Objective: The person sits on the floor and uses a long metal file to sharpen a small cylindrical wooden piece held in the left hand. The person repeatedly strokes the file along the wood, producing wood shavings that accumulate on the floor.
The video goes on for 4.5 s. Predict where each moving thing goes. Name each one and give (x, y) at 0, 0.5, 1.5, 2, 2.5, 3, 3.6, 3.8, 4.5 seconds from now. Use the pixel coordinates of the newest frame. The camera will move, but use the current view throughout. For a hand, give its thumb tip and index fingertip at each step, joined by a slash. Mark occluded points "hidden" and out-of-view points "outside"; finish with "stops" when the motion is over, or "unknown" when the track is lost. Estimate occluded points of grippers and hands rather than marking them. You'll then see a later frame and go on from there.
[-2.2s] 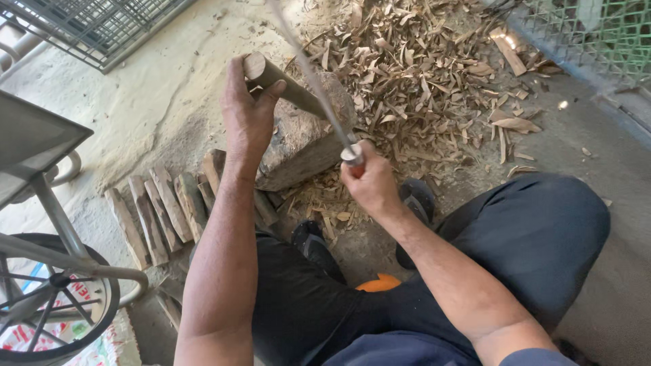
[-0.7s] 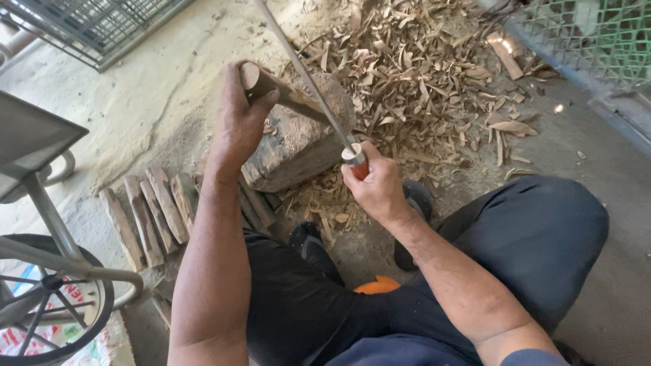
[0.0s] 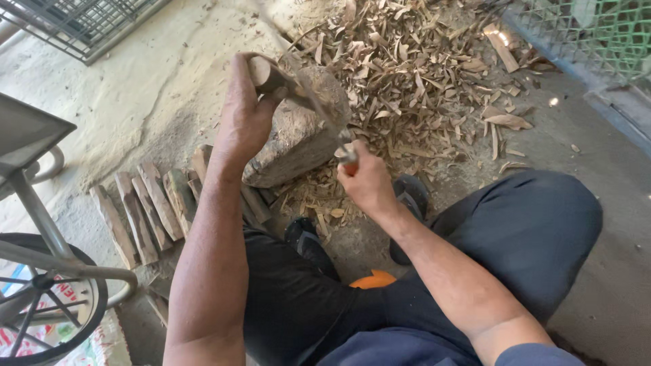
left hand: (277, 87)/(261, 65) (272, 88)/(260, 59) (283, 91)/(267, 66) (286, 95)/(270, 67) (280, 84)/(260, 66) (283, 85)/(258, 66) (282, 82)/(264, 70) (277, 82)/(255, 69) (269, 76)/(299, 92)
right hand: (339, 162)/(345, 158) (338, 176)/(343, 164) (335, 166)/(340, 155) (336, 167)/(344, 144) (335, 164)/(341, 150) (342, 162)/(353, 156) (342, 158)/(349, 152) (340, 172)/(344, 159) (344, 168)/(350, 152)

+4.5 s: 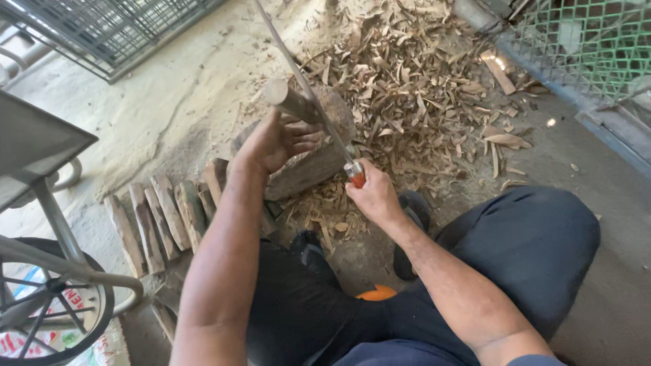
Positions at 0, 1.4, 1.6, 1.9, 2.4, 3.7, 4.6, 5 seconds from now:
left hand: (279, 95)/(306, 110) (275, 90)/(259, 67) (281, 95)/(266, 72) (277, 97)/(262, 77) (282, 100)/(267, 76) (287, 105)/(276, 78) (284, 100)/(269, 80) (281, 96)/(263, 80)

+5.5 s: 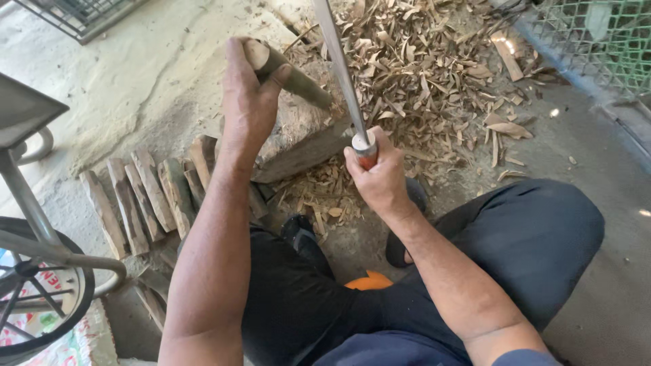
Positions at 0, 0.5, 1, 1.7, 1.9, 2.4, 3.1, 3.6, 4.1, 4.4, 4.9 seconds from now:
left hand: (280, 68)/(260, 52) (286, 69)/(262, 52) (284, 62)/(262, 50) (282, 64)/(260, 50) (280, 63)/(259, 52) (297, 97)/(313, 102) (305, 79)/(289, 36) (290, 78)/(271, 42) (283, 78)/(269, 53) (285, 87)/(267, 54) (289, 82)/(267, 50)
right hand: (348, 155)/(357, 152) (347, 157)/(353, 152) (345, 160)/(349, 152) (350, 161)/(356, 151) (347, 161)/(351, 150) (349, 172)/(354, 158) (348, 161)/(356, 152) (344, 161)/(358, 162) (350, 151)/(362, 145) (337, 161)/(343, 150) (341, 167)/(351, 150)

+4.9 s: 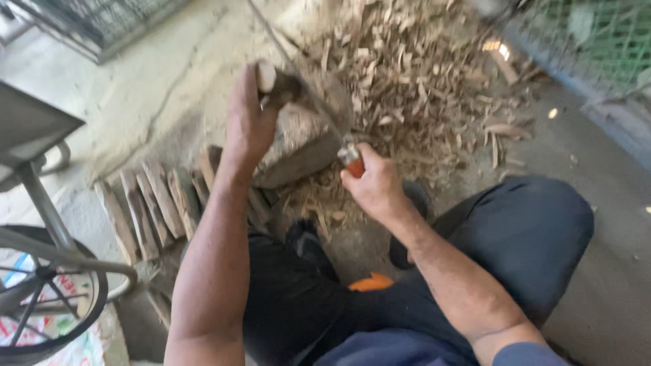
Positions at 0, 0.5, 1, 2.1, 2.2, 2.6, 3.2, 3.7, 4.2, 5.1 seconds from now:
left hand: (287, 92)/(266, 64) (284, 94)/(265, 69) (270, 94)/(258, 66) (281, 87)/(265, 60) (279, 85)/(262, 60) (280, 88)/(262, 60) (288, 90)/(268, 65) (281, 94)/(262, 61) (283, 97)/(266, 64) (289, 94)/(299, 94)
right hand: (340, 172)/(349, 155) (345, 166)/(360, 169) (337, 167)/(348, 153) (329, 172)/(335, 159) (339, 168)/(345, 163) (326, 171)/(331, 160) (341, 159)/(351, 158) (340, 180)/(347, 169) (322, 177)/(329, 170) (334, 185)/(341, 171)

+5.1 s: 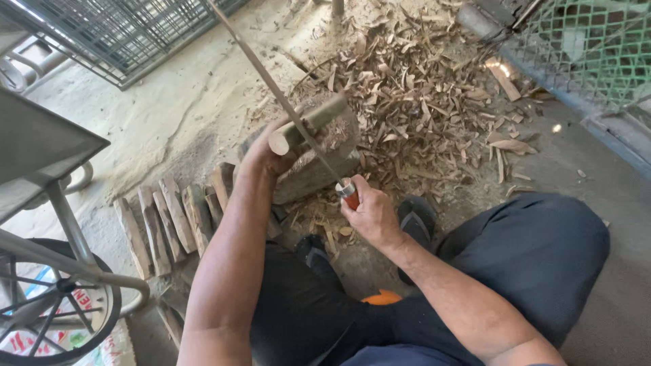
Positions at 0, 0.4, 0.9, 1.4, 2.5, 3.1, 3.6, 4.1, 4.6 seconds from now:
left hand: (297, 113)/(308, 113) (296, 96)/(290, 78) (284, 76)/(267, 61) (295, 79)/(276, 57) (303, 101)/(291, 79) (299, 99)/(285, 76) (284, 95)/(265, 69) (288, 79)/(266, 59) (295, 82)/(273, 57)
right hand: (341, 200)/(348, 186) (353, 186)/(362, 177) (355, 188)/(366, 178) (358, 173)/(367, 170) (359, 174)/(365, 171) (360, 176)/(368, 170) (357, 183)/(368, 171) (367, 163)/(377, 164) (366, 172)/(371, 167)

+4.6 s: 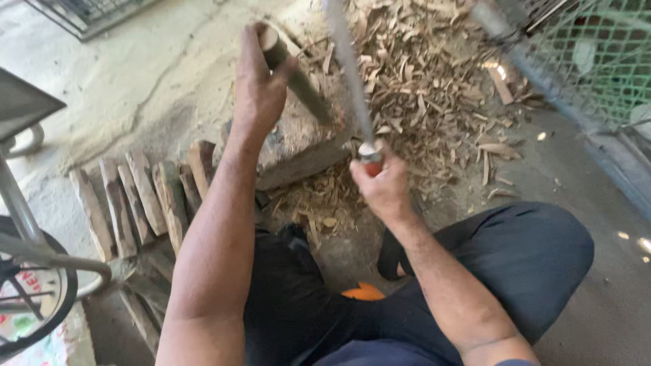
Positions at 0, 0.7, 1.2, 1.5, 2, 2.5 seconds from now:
left hand: (290, 59)/(268, 28) (296, 62)/(275, 24) (284, 63)/(270, 34) (287, 63)/(271, 33) (284, 73)/(264, 44) (279, 53)/(255, 20)
right hand: (357, 166)/(364, 161) (362, 156)/(371, 159) (354, 163)/(364, 160) (347, 168)/(353, 153) (350, 176)/(357, 161) (344, 171)/(355, 160)

